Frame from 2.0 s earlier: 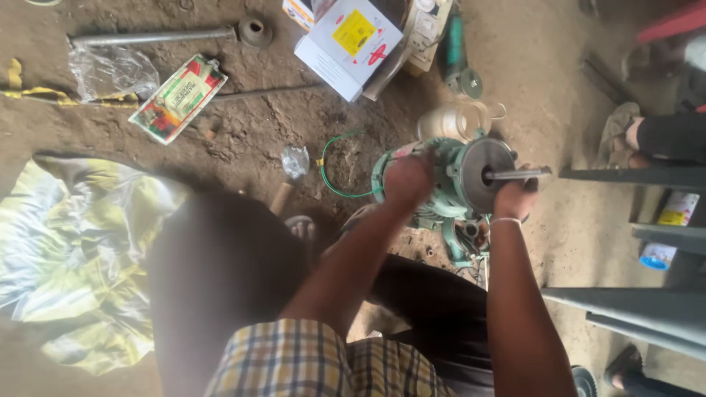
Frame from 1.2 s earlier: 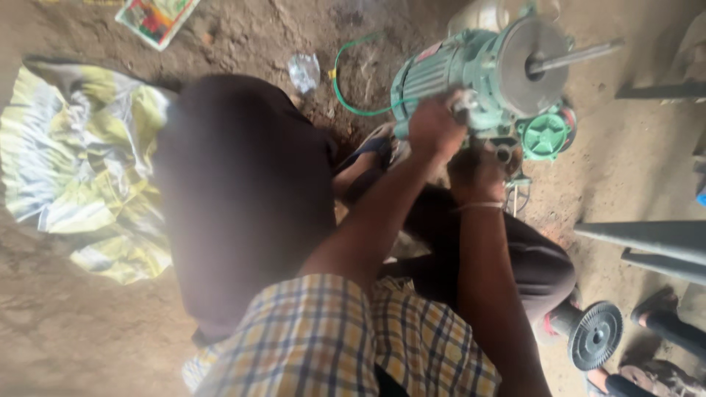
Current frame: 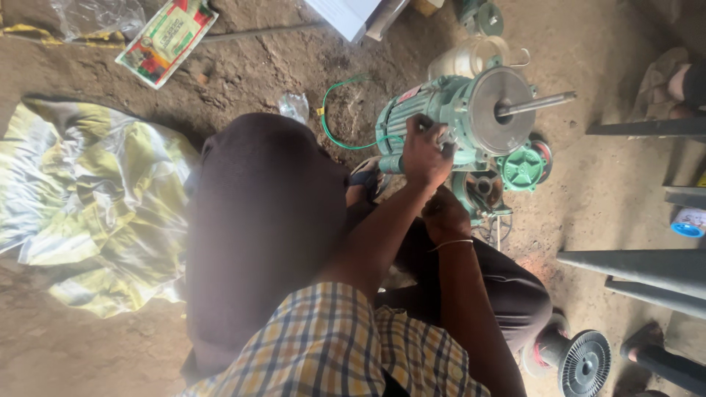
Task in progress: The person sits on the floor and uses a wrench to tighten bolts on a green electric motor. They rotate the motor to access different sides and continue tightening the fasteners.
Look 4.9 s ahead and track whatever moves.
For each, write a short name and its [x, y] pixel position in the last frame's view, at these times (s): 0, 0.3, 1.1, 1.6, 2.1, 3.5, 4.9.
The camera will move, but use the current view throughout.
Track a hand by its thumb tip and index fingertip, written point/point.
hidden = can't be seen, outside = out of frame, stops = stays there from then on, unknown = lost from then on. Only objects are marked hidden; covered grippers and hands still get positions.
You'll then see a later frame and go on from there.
green electric motor: [450, 119] [454, 117] [464, 119] [462, 118] [466, 118] [458, 126] [463, 118]
small metal wrench: [435, 193] [444, 191] [456, 189] [455, 188] [458, 189] [453, 199] hidden
left hand: [453, 143]/[447, 128] [456, 141]/[449, 130] [467, 144]/[463, 128] [469, 143]/[461, 132] [473, 144]/[469, 127] [460, 150]/[457, 137] [463, 191]/[462, 175]
right hand: [437, 185]/[429, 169] [442, 185]/[441, 175] [449, 186]/[447, 177] [454, 185]/[448, 173] [447, 193]/[450, 188] [455, 191]/[449, 181] [435, 177]/[432, 174]

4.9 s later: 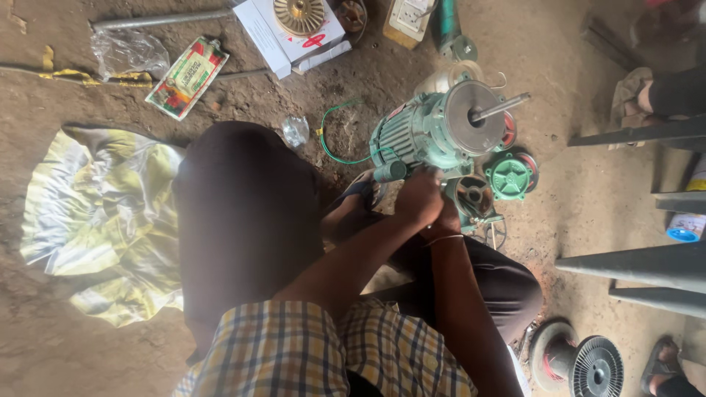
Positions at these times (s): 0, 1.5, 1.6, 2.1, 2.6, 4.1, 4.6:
left hand: [438, 195]/[437, 181] [429, 144]/[431, 138] [430, 148]/[430, 140] [438, 155]/[431, 148] [436, 158]/[433, 148] [445, 156]/[440, 145] [446, 156]/[442, 150]
right hand: [412, 184]/[411, 182] [452, 190]/[432, 193] [454, 193]/[432, 192] [444, 200]/[426, 201] [447, 206]/[429, 207] stops

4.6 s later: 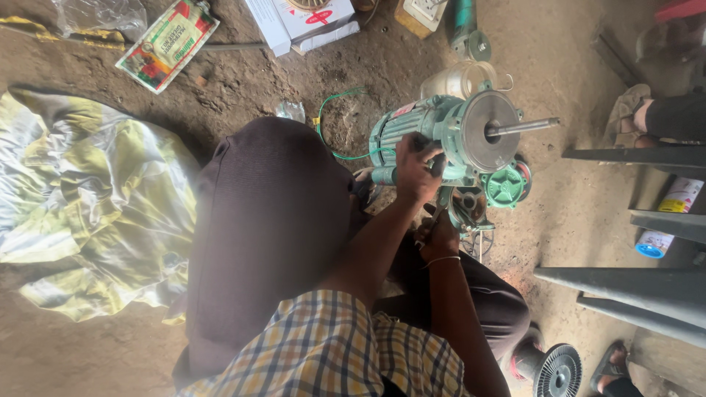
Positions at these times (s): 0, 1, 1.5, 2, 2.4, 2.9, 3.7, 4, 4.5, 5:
green electric motor: [439, 137] [444, 139] [446, 140] [447, 142] [448, 142] [448, 143] [449, 144] [449, 146] [463, 166] [450, 163]
small metal wrench: [435, 218] [436, 219] [437, 221] [441, 221] [442, 224] [440, 227] [440, 229] [441, 231] [442, 235] [445, 239]
left hand: [449, 157]/[445, 150] [448, 154]/[447, 145] [452, 158]/[449, 153] [456, 160]/[455, 149] [453, 159]/[451, 150] [458, 162]/[453, 153] [458, 164]/[453, 153] [458, 161]/[451, 150] [446, 173]/[444, 163] [444, 169]/[429, 159]
right hand: [444, 205]/[426, 206] [445, 204]/[434, 210] [450, 203]/[435, 211] [451, 205]/[435, 210] [454, 209]/[439, 216] [451, 208]/[436, 214] [454, 211]/[432, 212] [453, 213]/[433, 215] [439, 229]/[433, 221] [461, 227]/[434, 224]

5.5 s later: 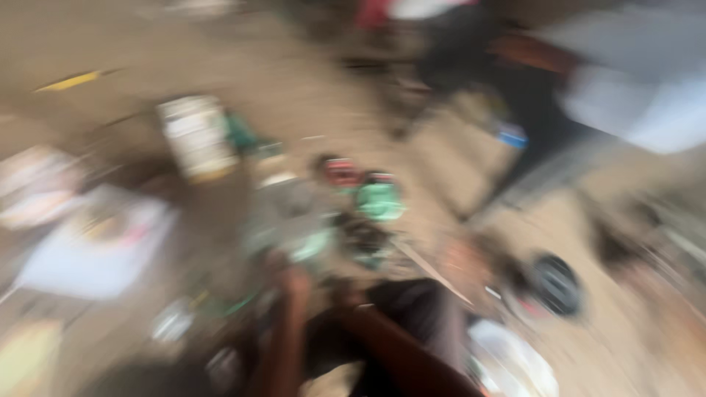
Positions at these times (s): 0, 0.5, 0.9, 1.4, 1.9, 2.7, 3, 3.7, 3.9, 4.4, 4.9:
green electric motor: [287, 226] [275, 235] [284, 233] [290, 232] [286, 234] [291, 233] [291, 233] [293, 231] [293, 230] [300, 225] [304, 221]
small metal wrench: hidden hidden hidden [301, 282] [285, 253] [286, 255] [315, 246] [284, 249] [284, 251] [300, 247] [317, 244]
left hand: [299, 243]/[284, 242] [287, 235]/[276, 237] [288, 239]/[282, 232] [255, 164]/[256, 158] [244, 201]/[250, 190] [252, 209]/[251, 198] [252, 202]/[251, 202] [260, 210]/[258, 209] [262, 213]/[259, 208] [294, 212]/[277, 181] [298, 211]/[274, 176]
right hand: [323, 281]/[319, 284] [334, 257]/[325, 266] [329, 265]/[321, 261] [303, 279]/[296, 268] [290, 250]/[283, 249] [288, 240]/[279, 238] [310, 241]/[310, 249] [289, 238]/[278, 239] [286, 239]/[276, 240] [288, 243]/[284, 238] [312, 247]/[312, 252]

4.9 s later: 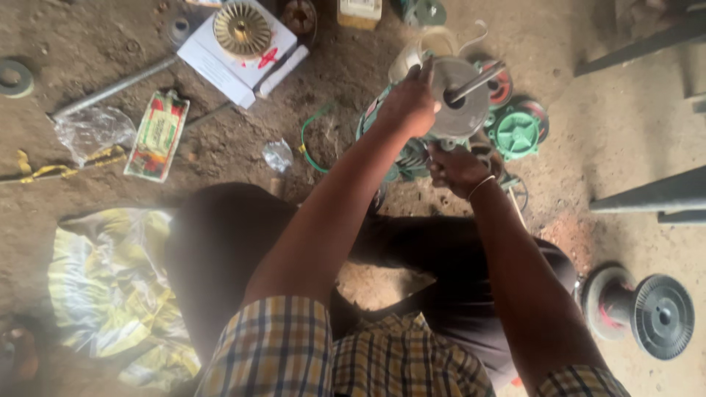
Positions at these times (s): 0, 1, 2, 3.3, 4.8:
small metal wrench: [430, 152] hidden hidden [399, 161] [409, 166]
right hand: [425, 153]/[421, 158] [366, 136]/[378, 121] [375, 141]/[386, 128] [409, 148]/[399, 145] [417, 166]/[410, 169]

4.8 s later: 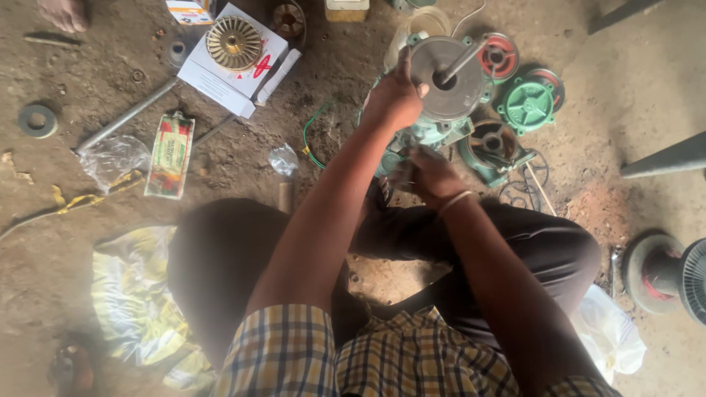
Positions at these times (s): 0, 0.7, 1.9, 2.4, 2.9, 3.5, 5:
small metal wrench: [406, 153] [386, 152] [398, 155] [389, 146] [396, 143] [416, 158] [432, 152]
right hand: [413, 152]/[407, 156] [394, 130]/[388, 127] [406, 148]/[397, 149] [398, 129]/[387, 126] [404, 129]/[396, 134] [416, 150]/[411, 158] [421, 135]/[415, 147]

